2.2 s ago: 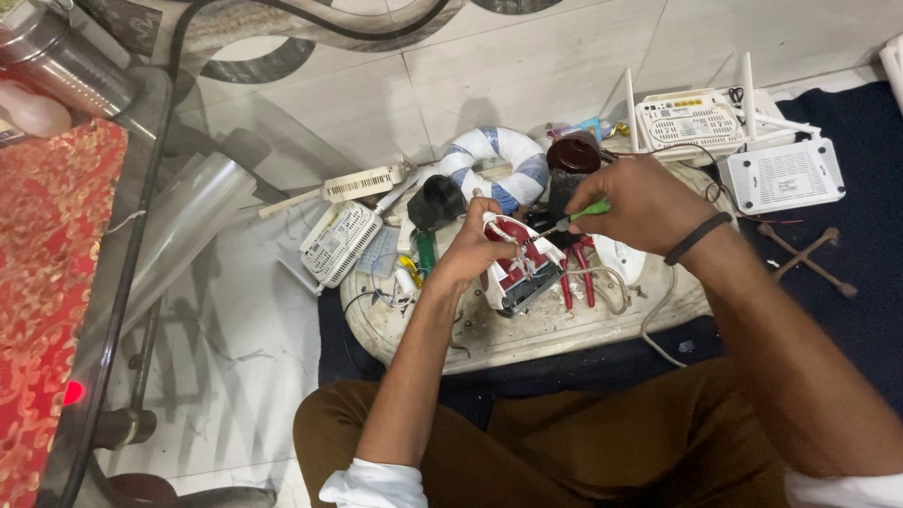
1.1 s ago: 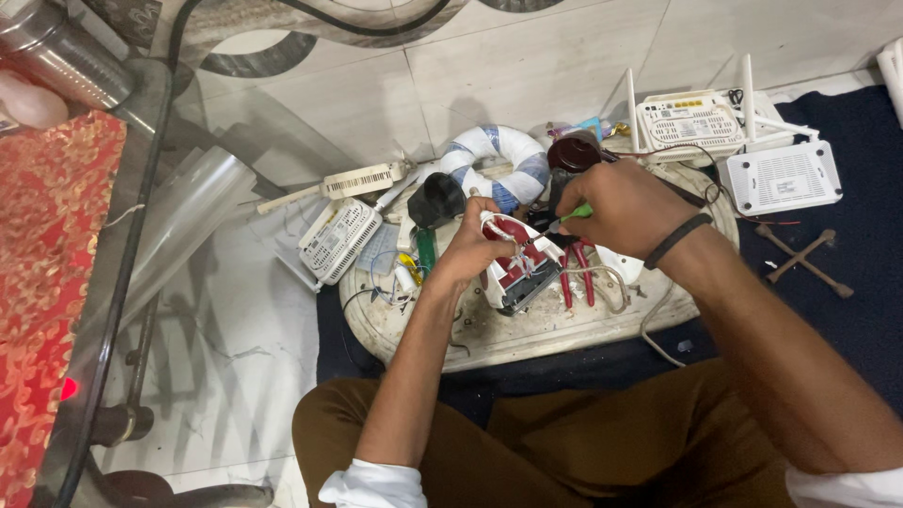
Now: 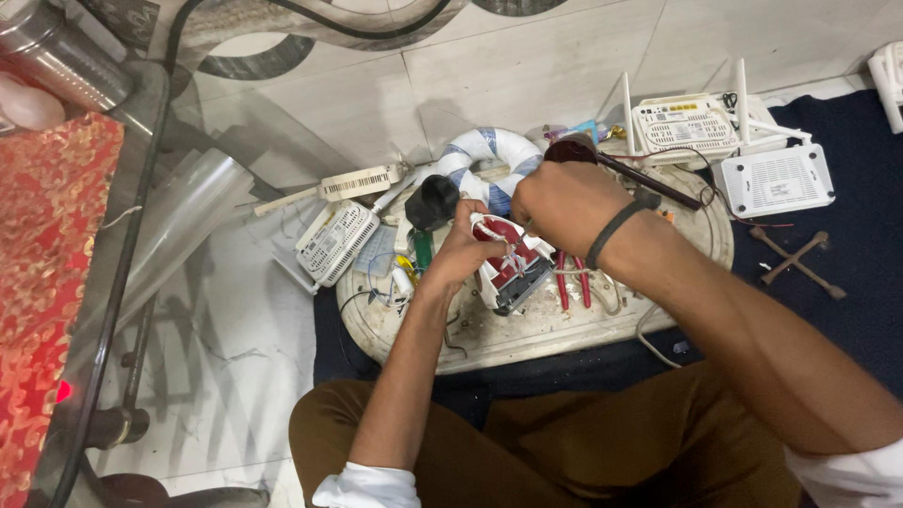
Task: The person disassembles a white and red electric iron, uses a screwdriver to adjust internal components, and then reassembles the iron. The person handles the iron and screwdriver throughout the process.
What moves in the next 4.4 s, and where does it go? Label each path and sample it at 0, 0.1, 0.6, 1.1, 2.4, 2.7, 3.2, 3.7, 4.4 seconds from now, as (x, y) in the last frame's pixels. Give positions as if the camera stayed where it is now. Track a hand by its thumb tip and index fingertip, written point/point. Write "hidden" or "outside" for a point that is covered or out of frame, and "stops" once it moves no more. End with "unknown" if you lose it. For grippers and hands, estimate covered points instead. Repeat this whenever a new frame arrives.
right hand: (535, 223)/(528, 221) (534, 218)/(533, 219) (523, 218)/(524, 209) (524, 205)/(522, 204) (540, 222)/(554, 202) (546, 200)/(547, 185) (562, 214)/(551, 197) stops

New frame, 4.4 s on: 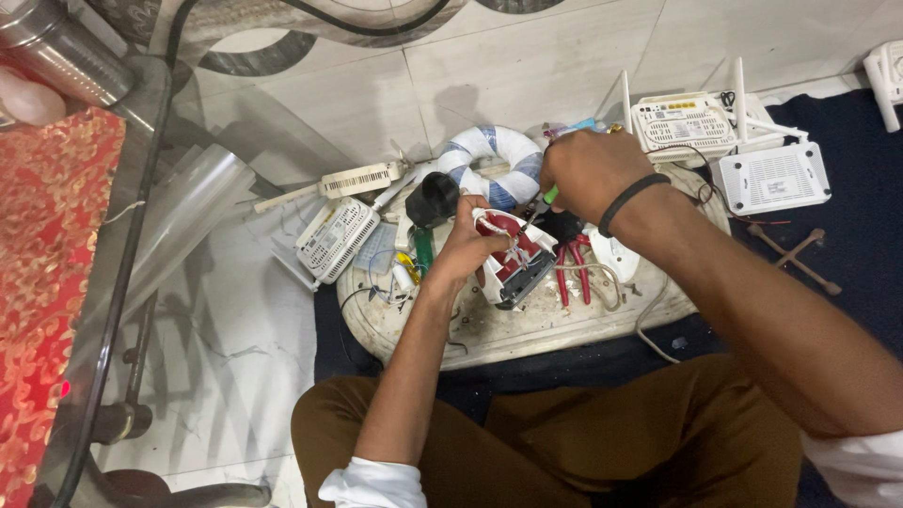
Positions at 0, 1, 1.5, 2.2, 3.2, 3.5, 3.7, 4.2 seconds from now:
right hand: (563, 207)/(553, 188) (556, 193)/(549, 201) (558, 209)/(561, 203) (557, 220)/(555, 210) (546, 208)/(544, 198) (546, 208)/(556, 197) (545, 210)/(559, 192) (557, 199)/(561, 201)

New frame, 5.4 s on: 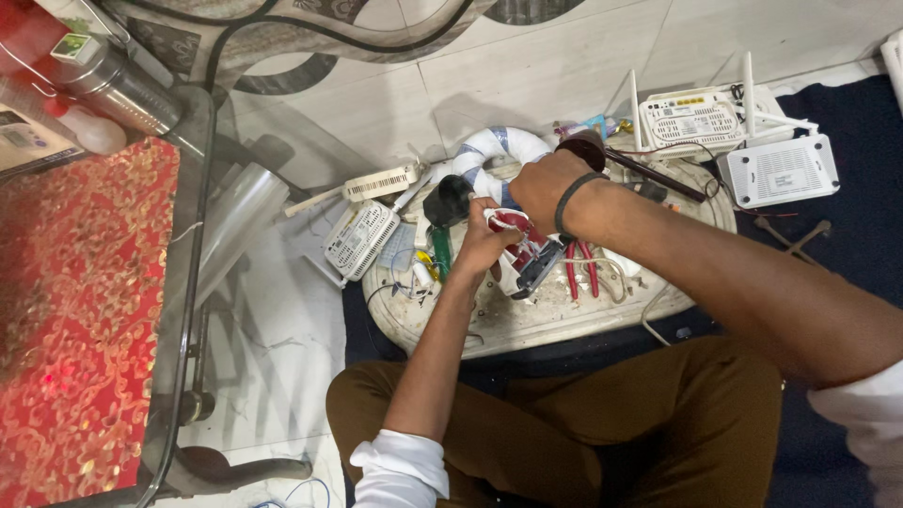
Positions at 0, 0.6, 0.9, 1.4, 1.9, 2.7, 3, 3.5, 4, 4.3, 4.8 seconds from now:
white and red electric iron: (525, 254) (527, 254) (526, 254) (515, 256) (520, 255) (517, 254) (533, 260) (516, 254) (502, 253) (503, 250) (512, 252)
left hand: (518, 234)/(496, 207) (522, 234)/(500, 205) (522, 237)/(499, 209) (510, 235)/(489, 207) (515, 236)/(496, 207) (512, 235)/(490, 207) (531, 241)/(513, 212) (510, 234)/(491, 205) (495, 235)/(475, 208) (498, 236)/(475, 208) (509, 235)/(485, 204)
right hand: (545, 223)/(543, 208) (546, 223)/(542, 206) (550, 221)/(551, 206) (531, 227)/(529, 218) (542, 230)/(540, 212) (538, 227)/(533, 211) (538, 226)/(539, 210) (525, 210)/(526, 204) (509, 209)/(516, 210) (520, 197)/(528, 197) (525, 234)/(526, 212)

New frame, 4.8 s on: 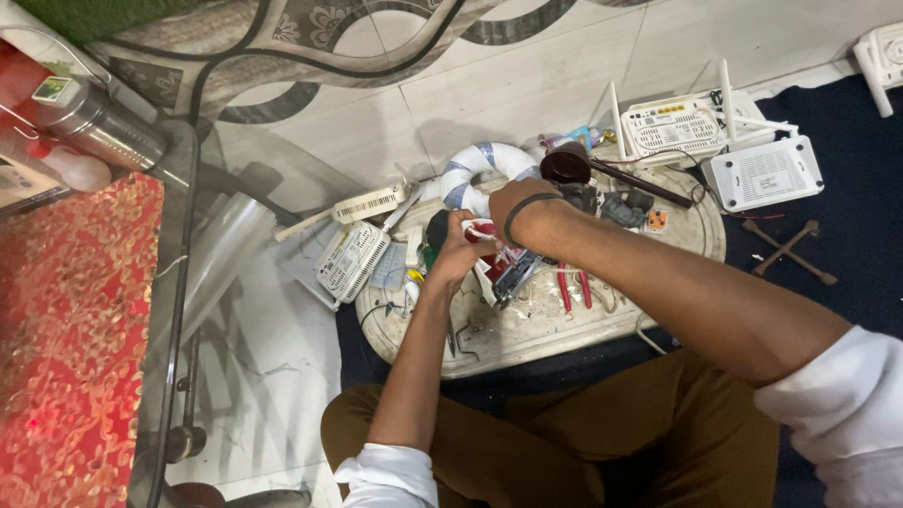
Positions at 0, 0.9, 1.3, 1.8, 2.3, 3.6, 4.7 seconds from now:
white and red electric iron: (502, 262) (521, 266) (518, 266) (500, 265) stops
left hand: (499, 246)/(474, 216) (516, 250)/(496, 219) (515, 248)/(492, 220) (497, 245)/(473, 217) (494, 244)/(472, 221) (496, 239)/(481, 219) (493, 251)/(478, 217)
right hand: (513, 246)/(513, 223) (538, 246)/(539, 223) (532, 216)/(530, 214) (513, 234)/(516, 228) (534, 230)/(531, 214) (495, 223)/(495, 216) (500, 210)/(503, 207)

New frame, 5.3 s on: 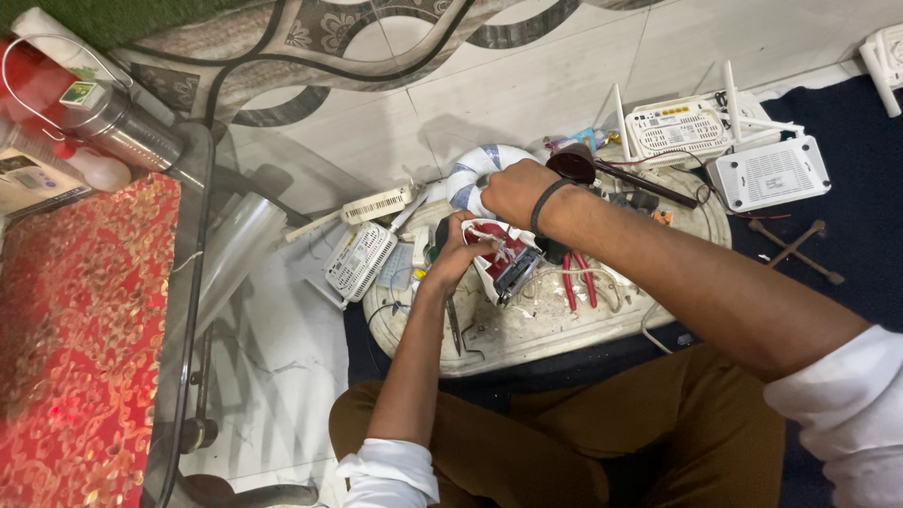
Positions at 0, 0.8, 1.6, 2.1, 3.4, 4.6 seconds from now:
right hand: (507, 205)/(507, 203) (516, 210)/(511, 201) (536, 217)/(529, 210) (531, 229)/(526, 218) (537, 235)/(540, 217) (535, 224)/(527, 213)

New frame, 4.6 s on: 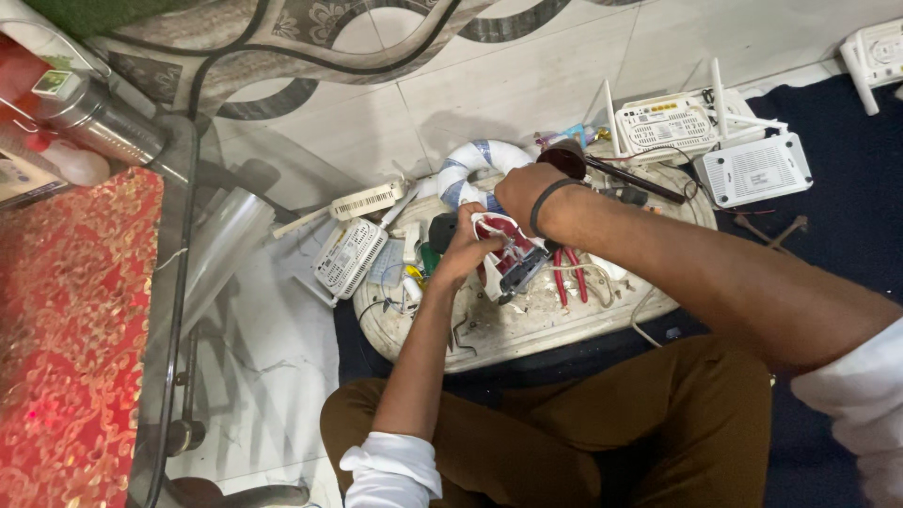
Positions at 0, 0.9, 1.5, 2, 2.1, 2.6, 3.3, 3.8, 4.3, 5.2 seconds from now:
right hand: (533, 222)/(525, 210) (530, 232)/(526, 211) (522, 220)/(519, 210) (505, 215)/(508, 212) (506, 219)/(512, 215) (524, 223)/(523, 213) (519, 210)/(525, 207) (519, 216)/(527, 210) (533, 231)/(530, 217) (525, 226)/(521, 212)

